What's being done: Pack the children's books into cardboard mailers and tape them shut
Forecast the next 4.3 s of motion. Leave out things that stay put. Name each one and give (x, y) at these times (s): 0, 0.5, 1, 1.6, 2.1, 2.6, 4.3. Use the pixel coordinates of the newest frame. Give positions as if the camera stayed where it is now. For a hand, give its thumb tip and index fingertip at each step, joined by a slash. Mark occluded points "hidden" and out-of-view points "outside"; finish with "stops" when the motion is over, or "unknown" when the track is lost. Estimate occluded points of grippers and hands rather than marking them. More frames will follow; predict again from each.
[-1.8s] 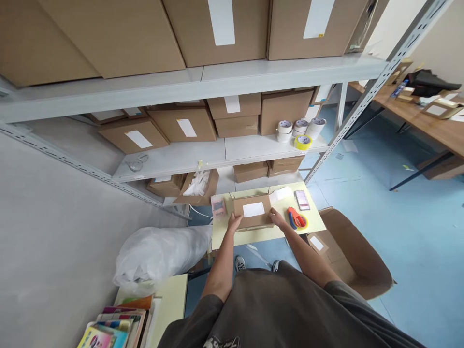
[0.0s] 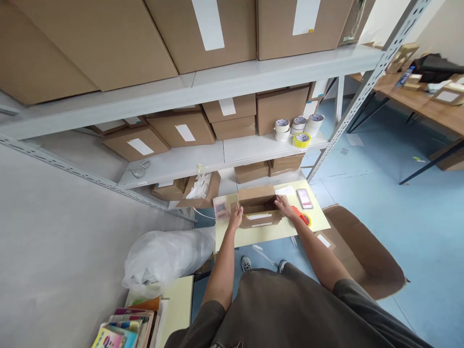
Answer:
small cardboard box: (259, 209) (258, 209) (261, 211) (269, 213) stops
small pink wrapped packet: (221, 208) (221, 208) (221, 208) (221, 208) (217, 210) (211, 209) (267, 211)
right hand: (275, 203)/(275, 195) (268, 212)/(268, 193) (272, 207)/(271, 195) (227, 210)/(227, 202) (221, 218)/(221, 212) (216, 209)/(218, 207) (290, 199)/(288, 190)

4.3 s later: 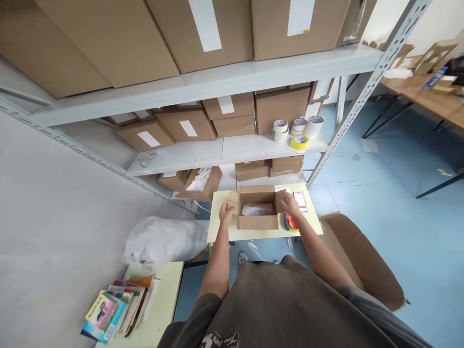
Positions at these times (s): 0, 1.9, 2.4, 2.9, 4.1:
orange and blue tape dispenser: (291, 222) (291, 222) (291, 222) (289, 217) (250, 210)
left hand: (234, 206)/(230, 200) (245, 195)/(242, 191) (243, 202)/(237, 198) (236, 208)/(233, 207) (237, 211)/(235, 209)
right hand: (280, 201)/(281, 191) (271, 213)/(277, 202) (272, 213)/(278, 204) (291, 218)/(294, 210) (249, 215)/(255, 213)

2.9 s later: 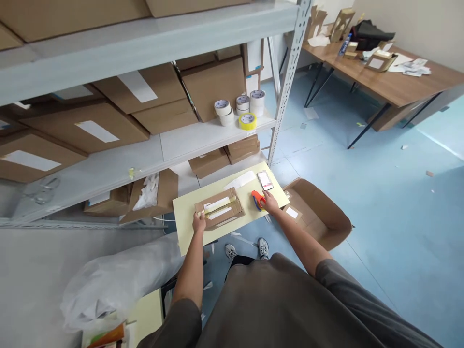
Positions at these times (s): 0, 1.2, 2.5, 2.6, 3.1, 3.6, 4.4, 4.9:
orange and blue tape dispenser: (258, 200) (212, 211) (207, 214) (205, 213) (225, 204) (224, 205) (223, 205) (255, 195)
left hand: (203, 212)/(199, 211) (204, 215)/(202, 212) (198, 209)/(201, 208) (197, 208)/(201, 207) (171, 219)/(174, 220) (197, 218)/(197, 223) (204, 214)/(207, 215) (201, 214)/(206, 215)
right hand: (260, 201)/(261, 192) (216, 215)/(223, 210) (214, 217)/(219, 212) (211, 215)/(217, 210) (228, 205)/(239, 201) (226, 207)/(236, 202) (222, 206)/(232, 202) (253, 194)/(265, 193)

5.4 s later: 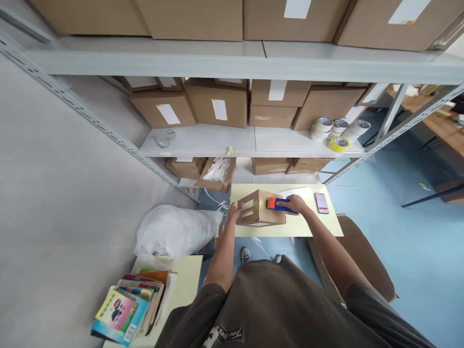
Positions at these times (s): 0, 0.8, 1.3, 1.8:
small cardboard box: (260, 210) (295, 215) (299, 211) hidden
orange and blue tape dispenser: (279, 204) (300, 207) (342, 216) (276, 203)
left hand: (242, 201)/(239, 202) (284, 201)/(282, 203) (287, 200)/(284, 204) unknown
right hand: (276, 203)/(287, 207) (296, 207)/(307, 205) (339, 213)/(351, 220) (274, 202)/(283, 205)

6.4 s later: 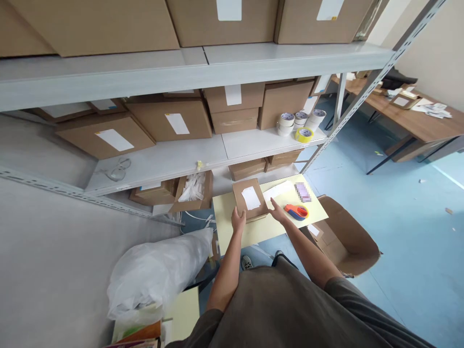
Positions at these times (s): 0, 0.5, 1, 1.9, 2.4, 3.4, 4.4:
white adhesive label: hidden (281, 186) (277, 189) (294, 178) (297, 176) (265, 180) (283, 187)
left hand: (244, 209)/(237, 204) (274, 189)/(271, 185) (272, 191)/(271, 189) (287, 180)/(282, 181) (291, 171)/(287, 172) (269, 185)/(263, 187) (284, 187)/(282, 193)
right hand: (268, 210)/(269, 198) (285, 191)/(284, 180) (285, 198)/(279, 189) (302, 175)/(303, 179) (305, 172)/(304, 176) (282, 186)/(280, 190) (286, 186)/(286, 190)

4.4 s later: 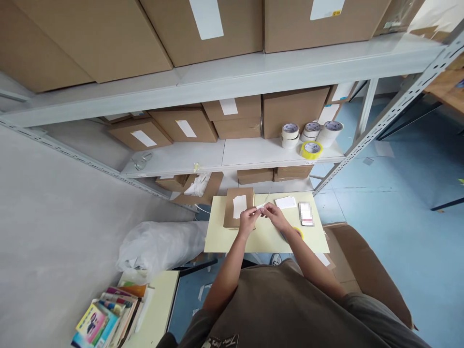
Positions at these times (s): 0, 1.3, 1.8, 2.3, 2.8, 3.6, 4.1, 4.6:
small cardboard box: (239, 207) (239, 207) (239, 207) (239, 207) (239, 207) (238, 208) (219, 215) (214, 213)
white adhesive label: (260, 209) (163, 219) (219, 199) (233, 204) (236, 207) (236, 209) (207, 216) hidden
left hand: (261, 209)/(261, 214) (165, 222)/(171, 221) (225, 213)/(223, 208) (229, 209)/(229, 215) (231, 214)/(229, 217) (239, 223)/(235, 212) unknown

